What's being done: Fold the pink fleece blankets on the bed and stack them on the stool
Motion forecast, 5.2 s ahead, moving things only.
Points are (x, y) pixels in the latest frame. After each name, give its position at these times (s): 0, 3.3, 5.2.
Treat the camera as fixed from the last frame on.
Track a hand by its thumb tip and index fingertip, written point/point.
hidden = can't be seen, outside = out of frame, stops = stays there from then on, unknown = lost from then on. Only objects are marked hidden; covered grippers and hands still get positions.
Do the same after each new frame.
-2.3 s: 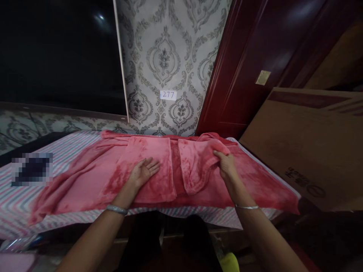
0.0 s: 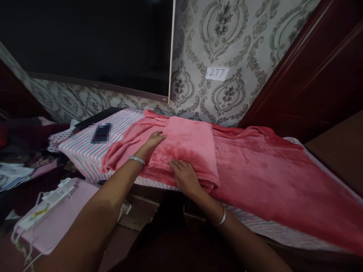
folded pink fleece blanket: (186, 151) (187, 151) (274, 155)
right hand: (176, 173)/(168, 164) (179, 183)/(176, 164) (356, 143)/(359, 138)

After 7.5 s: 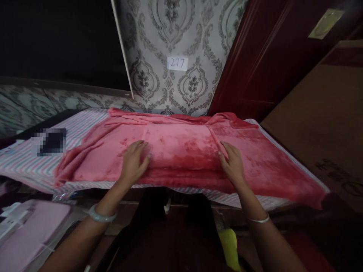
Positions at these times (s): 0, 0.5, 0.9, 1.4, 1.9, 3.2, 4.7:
folded pink fleece blanket: (181, 150) (180, 152) (180, 152) (183, 155) (188, 154) (173, 154) (173, 152)
left hand: (145, 155)/(143, 147) (169, 164)/(166, 148) (170, 165)/(166, 150) (145, 152)/(150, 150) (145, 131)/(148, 129) (145, 121)/(147, 125) (145, 124)/(145, 127)
right hand: (220, 153)/(220, 145) (190, 156)/(190, 146) (188, 152)/(188, 143) (161, 153)/(157, 144) (163, 153)/(158, 145) (159, 150)/(156, 138) (212, 135)/(210, 139)

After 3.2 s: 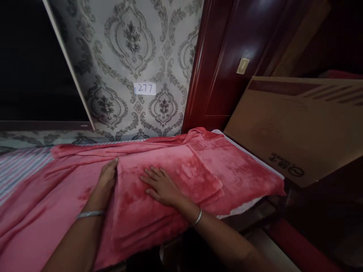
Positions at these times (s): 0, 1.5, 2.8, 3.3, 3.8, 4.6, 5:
folded pink fleece blanket: (162, 189) (162, 187) (169, 183) (170, 183) (171, 183) stops
left hand: (121, 158)/(123, 162) (121, 161)/(122, 166) (125, 192)/(120, 195) (120, 204)/(116, 219) (133, 222)/(125, 218) (113, 218)/(109, 208) (159, 194)/(148, 177)
right hand: (146, 192)/(139, 178) (197, 156)/(196, 160) (213, 171)/(210, 170) (216, 175)/(212, 169) (218, 182)/(215, 172) (220, 179)/(217, 169) (189, 181)/(187, 168)

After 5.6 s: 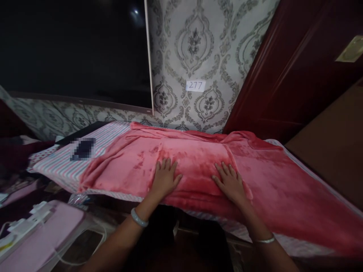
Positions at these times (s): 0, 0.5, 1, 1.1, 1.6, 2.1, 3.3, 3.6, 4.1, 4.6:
left hand: (181, 175)/(177, 163) (157, 167)/(161, 170) (164, 142)/(162, 144) (163, 142)/(162, 142) (162, 141)/(167, 139) (159, 139)/(163, 140) (177, 148)/(172, 140) (176, 149)/(172, 141) stops
right hand: (212, 175)/(214, 164) (170, 180)/(166, 167) (172, 180)/(167, 167) (172, 180)/(167, 167) (172, 181)/(167, 166) (171, 180)/(168, 166) (215, 151)/(216, 145) (215, 151)/(216, 146) stops

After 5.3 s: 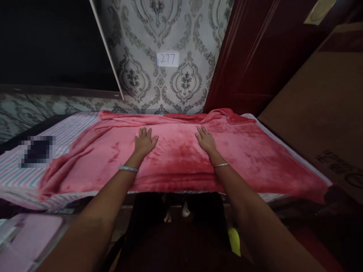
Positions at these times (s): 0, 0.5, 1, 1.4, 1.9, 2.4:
left hand: (156, 137)/(150, 129) (157, 137)/(151, 129) (170, 163)/(167, 148) unknown
right hand: (197, 134)/(197, 128) (197, 133)/(198, 128) (187, 157)/(187, 145) (188, 157)/(187, 145) (188, 158)/(187, 146) (186, 156)/(186, 143)

